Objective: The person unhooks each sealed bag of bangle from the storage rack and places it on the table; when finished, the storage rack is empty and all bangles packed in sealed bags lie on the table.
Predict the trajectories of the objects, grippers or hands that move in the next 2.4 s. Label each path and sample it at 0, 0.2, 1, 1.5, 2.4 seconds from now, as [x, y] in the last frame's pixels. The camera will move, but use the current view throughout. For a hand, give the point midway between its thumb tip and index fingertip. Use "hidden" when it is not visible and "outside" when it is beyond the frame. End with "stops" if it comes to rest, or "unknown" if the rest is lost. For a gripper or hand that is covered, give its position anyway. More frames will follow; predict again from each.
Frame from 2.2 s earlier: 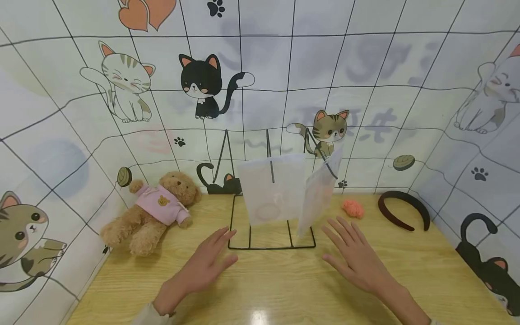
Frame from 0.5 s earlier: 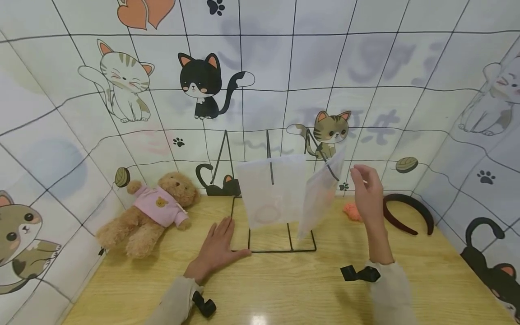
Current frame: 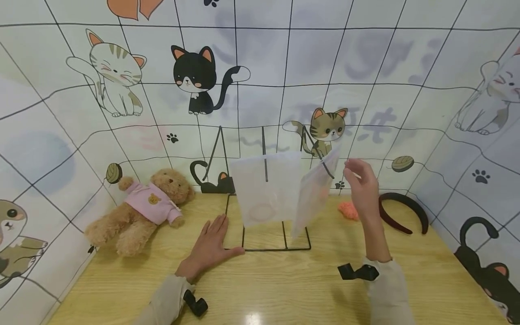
translucent sealed bag with pink bangle: [314, 193] [314, 193] [320, 193] [323, 199] [331, 201]

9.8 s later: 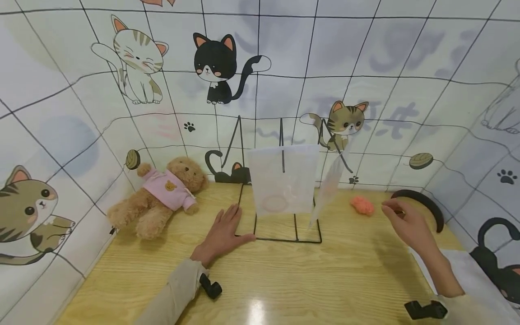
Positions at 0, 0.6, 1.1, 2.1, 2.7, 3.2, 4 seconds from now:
translucent sealed bag with pale bangle: [329, 183] [329, 183] [331, 184] [338, 186] [335, 192] [342, 190] [352, 204]
right hand: [387, 206] [366, 175] [365, 154] [373, 161] [368, 162] [372, 161] [382, 169]

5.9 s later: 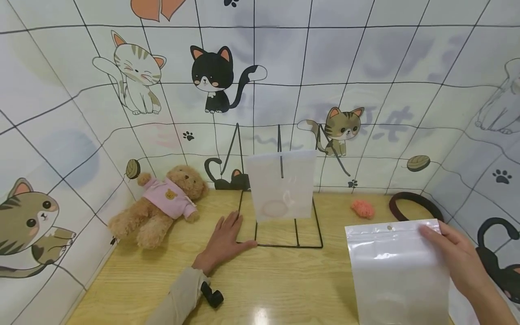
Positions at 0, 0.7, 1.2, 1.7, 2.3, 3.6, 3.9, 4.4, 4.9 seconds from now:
right hand: [421, 226] [413, 240] [407, 240] [407, 244] [409, 245] [397, 235] [368, 224] [325, 193] [325, 169]

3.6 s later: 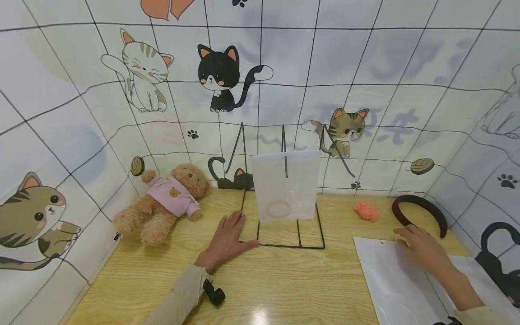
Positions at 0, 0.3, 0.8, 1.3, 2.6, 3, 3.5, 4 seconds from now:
right hand: [400, 238] [371, 226] [328, 194] [329, 170] [321, 167] [322, 163] [320, 162] [320, 167]

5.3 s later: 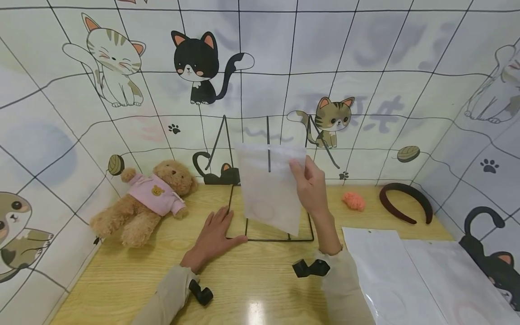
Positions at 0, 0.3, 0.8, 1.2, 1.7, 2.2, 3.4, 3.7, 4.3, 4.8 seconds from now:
translucent sealed bag with pink bangle: [271, 189] [274, 190] [272, 195] [274, 197] [273, 201] [272, 204] [274, 227] [290, 256] [306, 289] [313, 281]
right hand: [294, 161] [296, 162] [299, 164] [300, 166] [301, 170] [303, 170] [302, 198] [318, 230] [337, 254] [339, 245]

